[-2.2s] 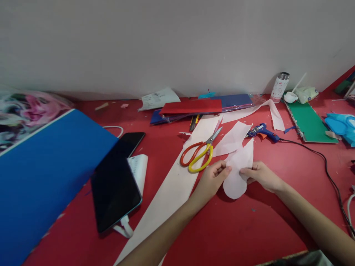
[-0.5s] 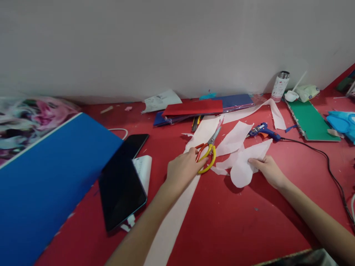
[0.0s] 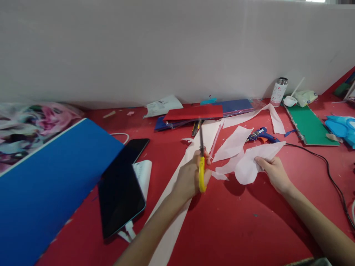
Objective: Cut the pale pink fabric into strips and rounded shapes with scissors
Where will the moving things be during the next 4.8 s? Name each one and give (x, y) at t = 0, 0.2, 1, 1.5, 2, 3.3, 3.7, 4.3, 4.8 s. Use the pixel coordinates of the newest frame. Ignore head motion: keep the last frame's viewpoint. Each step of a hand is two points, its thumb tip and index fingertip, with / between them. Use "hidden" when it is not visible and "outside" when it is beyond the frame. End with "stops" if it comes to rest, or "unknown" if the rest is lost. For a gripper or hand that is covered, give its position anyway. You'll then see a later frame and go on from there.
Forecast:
red and yellow handled scissors: (202, 159) (221, 168) (227, 176) (227, 175) (226, 175) (228, 175) stops
left hand: (205, 169)/(208, 160) (216, 173)/(219, 161) (224, 179)/(224, 168) (224, 179)/(225, 170) (224, 178)/(224, 169) (226, 177)/(225, 172) stops
right hand: (255, 158)/(250, 160) (256, 159)/(252, 160) (258, 158)/(255, 157) (259, 158)/(256, 157) (259, 157)/(256, 157) (260, 157)/(256, 159) (259, 159)/(257, 164) (259, 160)/(266, 174) (258, 161)/(260, 170)

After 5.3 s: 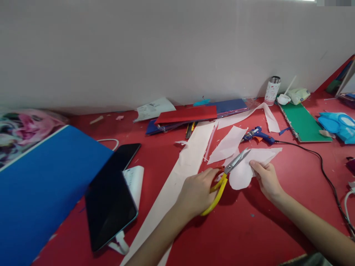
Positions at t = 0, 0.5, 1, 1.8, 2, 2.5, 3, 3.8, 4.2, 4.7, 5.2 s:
right hand: (250, 161)/(250, 169) (250, 162)/(246, 165) (249, 161)/(247, 168) (249, 167)/(245, 168) stops

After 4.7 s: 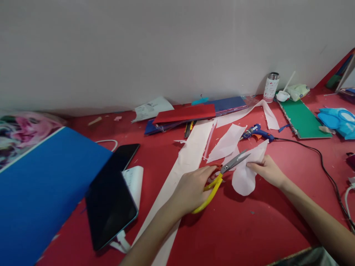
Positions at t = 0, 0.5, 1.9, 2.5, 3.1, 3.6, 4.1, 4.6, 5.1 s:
rounded pale pink fabric piece: (247, 168) (248, 168) (246, 171) (245, 173) (244, 174) (244, 174) (244, 174) (244, 174) (243, 177)
right hand: (247, 166)/(244, 169) (247, 166)/(244, 169) (246, 169)/(243, 172) (244, 171)/(241, 174) (244, 171)/(241, 174) (244, 171)/(240, 175) (244, 171)/(239, 173) (244, 170)/(240, 173) (242, 175)/(239, 177)

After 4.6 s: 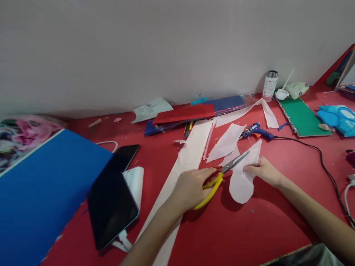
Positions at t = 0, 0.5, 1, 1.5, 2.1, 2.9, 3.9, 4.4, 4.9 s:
rounded pale pink fabric piece: (243, 173) (242, 176) (242, 179) (241, 179) (241, 179) (241, 179) (242, 182) stops
right hand: (243, 169)/(239, 172) (241, 174)/(238, 176) (240, 177)/(236, 178) (241, 177)/(238, 180) (241, 178)/(237, 180) (241, 178)/(237, 180) (242, 181)/(245, 185) (241, 183)/(242, 186) (241, 183)/(241, 187)

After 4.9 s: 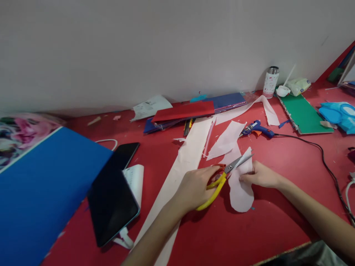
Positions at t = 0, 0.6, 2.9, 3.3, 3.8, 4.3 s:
right hand: (241, 181)/(241, 184) (241, 181)/(241, 184) (241, 181)/(237, 182) (240, 181)/(238, 182) (240, 181)/(235, 178) unknown

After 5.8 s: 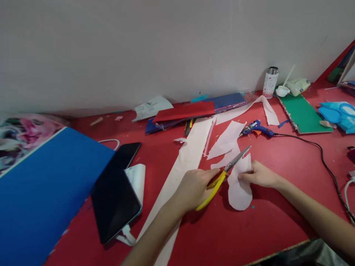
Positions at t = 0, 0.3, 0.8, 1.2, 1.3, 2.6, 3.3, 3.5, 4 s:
rounded pale pink fabric piece: (240, 183) (240, 182) (241, 182) (239, 186) (239, 187) (227, 167) (229, 164) (230, 163) (231, 171)
red and yellow handled scissors: (222, 174) (214, 165) (217, 165) stops
left hand: (220, 179)/(221, 177) (212, 170)/(215, 161) (217, 168)/(209, 168) (232, 179)/(230, 187) (232, 178)/(230, 188) (213, 162)/(215, 161) (215, 164)/(214, 173) (215, 164)/(214, 174) (220, 170)/(221, 166)
right hand: (240, 179)/(238, 182) (240, 179)/(237, 181) (240, 179)/(237, 180) (241, 182)/(242, 185) (240, 182)/(242, 186) (240, 165)/(241, 166) (242, 163)/(240, 168) (243, 160)/(243, 166) (242, 167)/(241, 173)

